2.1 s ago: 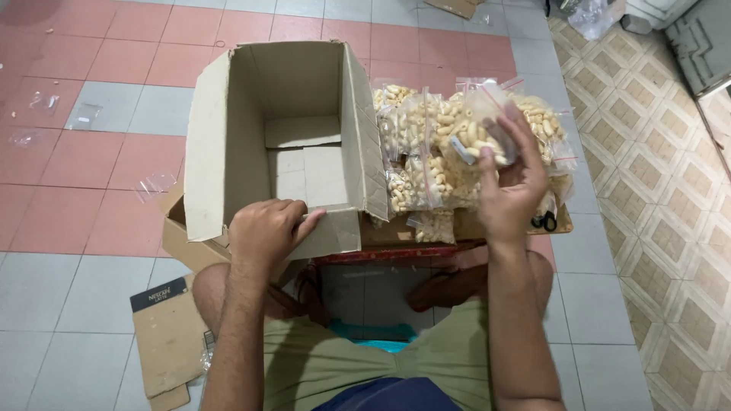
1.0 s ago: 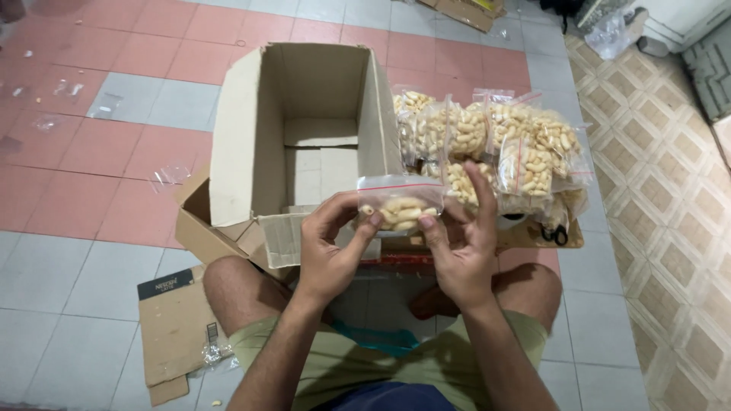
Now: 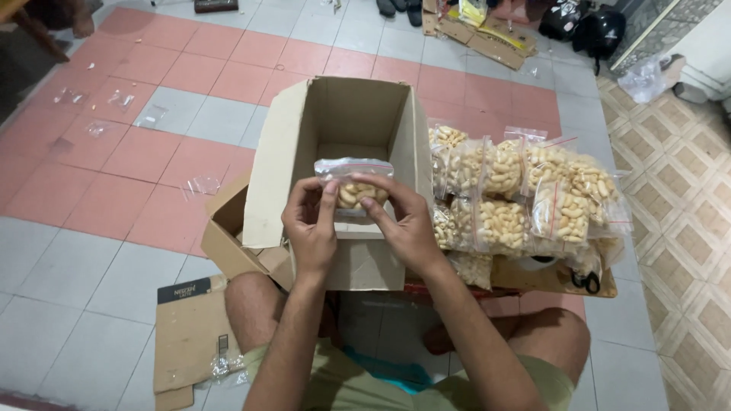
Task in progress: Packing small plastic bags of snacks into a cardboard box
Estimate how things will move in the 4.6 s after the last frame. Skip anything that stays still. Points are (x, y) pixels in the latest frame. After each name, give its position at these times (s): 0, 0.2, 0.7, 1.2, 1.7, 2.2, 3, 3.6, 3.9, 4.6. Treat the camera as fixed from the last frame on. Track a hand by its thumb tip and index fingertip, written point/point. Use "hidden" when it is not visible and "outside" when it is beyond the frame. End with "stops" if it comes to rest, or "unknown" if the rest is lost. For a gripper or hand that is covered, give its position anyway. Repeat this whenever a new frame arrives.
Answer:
small zip bag of snacks: (355, 187) (364, 183) (365, 201) (362, 212) (363, 214) (373, 213) (369, 201) (360, 201) (361, 203) (358, 183)
large open cardboard box: (346, 177) (346, 177) (346, 177) (346, 177) (346, 177) (346, 177) (346, 177) (346, 177) (346, 177) (337, 162)
left hand: (331, 182)/(334, 184) (342, 185)/(338, 172) (336, 188)/(344, 201) (327, 196)/(334, 222) (328, 205)/(332, 169) (346, 249)/(365, 199) (357, 234)/(351, 185) (358, 235)/(337, 164) (357, 236)/(327, 163) (341, 244)/(336, 252)
right hand: (359, 200)/(352, 174) (360, 202)/(361, 171) (346, 239)/(363, 175) (355, 238)/(368, 188) (358, 240)/(372, 192) (367, 236)/(393, 184) (365, 223)/(402, 160) (359, 217)/(377, 174) (362, 220)/(389, 163) (372, 193)/(359, 158)

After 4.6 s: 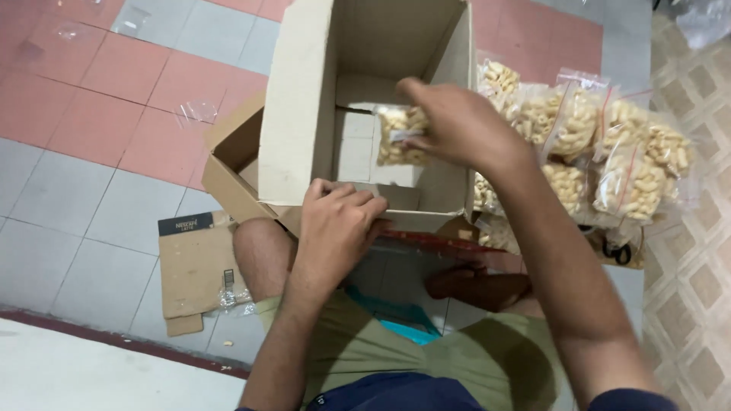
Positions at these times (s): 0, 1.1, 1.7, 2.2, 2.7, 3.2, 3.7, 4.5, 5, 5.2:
small zip bag of snacks: (401, 135) (399, 191) (397, 188) (423, 207) stops
large open cardboard box: (375, 105) (385, 104) (389, 116) (389, 124) (404, 128) (406, 121) (403, 122) stops
left hand: (378, 209)/(372, 219) (396, 222)/(386, 212) (396, 227)/(388, 214) (390, 228)/(384, 212) (396, 229)/(386, 217) (394, 227)/(390, 212) (392, 230)/(391, 221) (399, 230)/(392, 220) stops
right hand: (415, 148)/(402, 102) (410, 202)/(407, 184) (398, 187)/(382, 170) (427, 205)/(413, 173) (424, 225)/(426, 211) (426, 225)/(430, 208) (427, 229)/(428, 214) (425, 225)/(426, 211) (425, 227)/(427, 213) (453, 227)/(454, 205)

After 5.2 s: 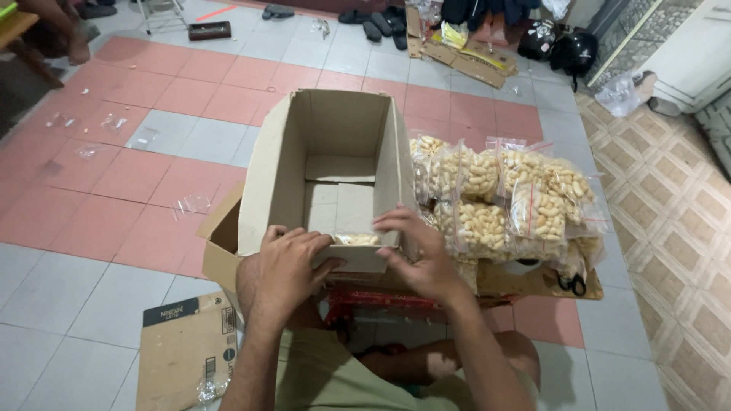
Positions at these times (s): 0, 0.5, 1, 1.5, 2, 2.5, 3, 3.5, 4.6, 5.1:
small zip bag of snacks: (539, 211) (539, 211) (539, 211) (533, 209) (526, 214) (540, 197) (341, 184) (332, 181) stops
left hand: (341, 266)/(328, 256) (341, 265)/(329, 254) (339, 265)/(329, 254) (339, 265)/(327, 256) (340, 264)/(328, 253) (341, 261)/(330, 247) (342, 210)/(331, 172) (335, 190)/(328, 172) stops
right hand: (375, 250)/(373, 232) (460, 200)/(463, 175) (466, 206)/(478, 176) (515, 208)/(535, 182) (495, 227)/(528, 206) (561, 202)/(556, 186) (350, 168)/(355, 152) (339, 189)/(359, 140) (345, 184)/(364, 141) (346, 183)/(350, 154)

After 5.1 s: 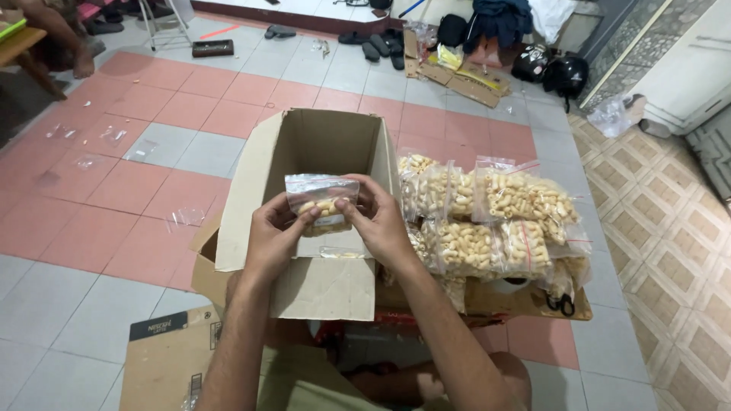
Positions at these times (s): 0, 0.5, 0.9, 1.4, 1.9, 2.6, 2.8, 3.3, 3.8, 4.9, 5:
small zip bag of snacks: (322, 202) (333, 205) (326, 205) (322, 201) (316, 205) (314, 214) (316, 213) (318, 212) (325, 215) (302, 268) (305, 273)
large open cardboard box: (316, 205) (316, 205) (316, 205) (316, 205) (316, 205) (316, 205) (316, 205) (316, 205) (316, 205) (301, 182) (305, 185)
left hand: (323, 209)/(318, 197) (329, 217)/(322, 204) (310, 207)/(309, 200) (306, 209)/(303, 201) (296, 207)/(297, 206) (292, 208)/(296, 209) (293, 205)/(297, 204) (325, 242)/(295, 191) (317, 238)/(305, 201) (299, 252)/(303, 261) (305, 255)/(309, 260)
right hand: (334, 204)/(338, 175) (342, 202)/(358, 160) (331, 210)/(322, 188) (323, 213)/(314, 179) (311, 243)/(314, 176) (312, 238)/(312, 199) (311, 231)/(317, 203) (318, 220)/(320, 200) (326, 220)/(327, 178) (298, 259)/(295, 256) (299, 264)/(300, 259)

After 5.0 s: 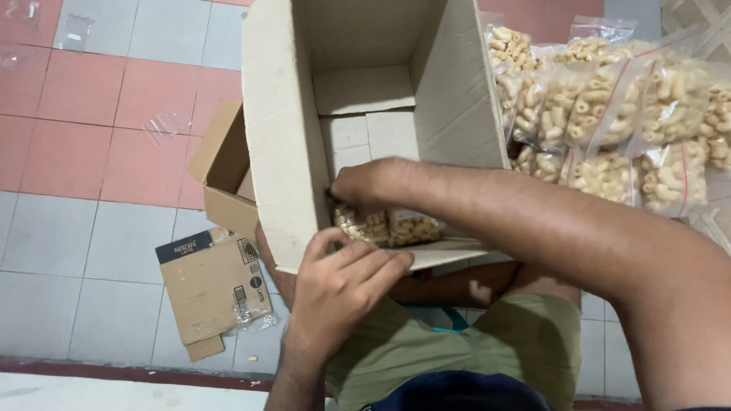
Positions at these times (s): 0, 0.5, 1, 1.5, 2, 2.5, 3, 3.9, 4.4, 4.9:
small zip bag of snacks: (361, 224) (374, 211) stops
small zip bag of snacks: (669, 103) (669, 103) (669, 103) (669, 103) (669, 103) (669, 103) (669, 103) (669, 103) (688, 77) (407, 119)
large open cardboard box: (371, 123) (395, 134) (419, 143) (424, 143) (416, 140) (411, 138) (408, 136) (409, 143) (401, 142) (413, 163)
left hand: (396, 246)/(406, 258) (420, 272)/(410, 269) (424, 275)/(420, 262) (422, 272)/(417, 265) (423, 272)/(419, 262) (421, 271)/(418, 262) (419, 272)/(417, 261) (427, 276)/(419, 268) (429, 278)/(418, 265) (461, 203)/(390, 124)
right hand: (358, 222)/(355, 211) (363, 197)/(353, 172) (465, 272)/(458, 255) (459, 265)/(459, 247) (464, 259)/(464, 245) (462, 256)/(464, 244) (461, 257)/(464, 243) (690, 195)/(707, 149) outside (453, 180)/(483, 121)

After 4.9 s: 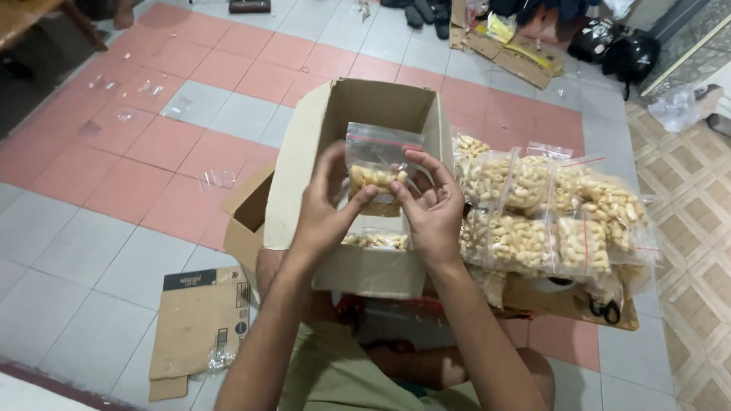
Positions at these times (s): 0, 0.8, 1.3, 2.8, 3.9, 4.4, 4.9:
small zip bag of snacks: (379, 166) (393, 180) (374, 177) (380, 179) (373, 194) (381, 181) (385, 176)
left hand: (384, 188)/(354, 143) (381, 182)/(383, 173) (369, 180)/(368, 172) (365, 179)/(363, 165) (363, 184)/(356, 167) (381, 211)/(363, 155) (380, 205)/(353, 150)
right hand: (388, 185)/(408, 153) (405, 185)/(406, 173) (388, 183)/(389, 172) (379, 204)/(393, 147) (366, 227)/(376, 180) (374, 214)/(391, 170) (379, 203)/(400, 164)

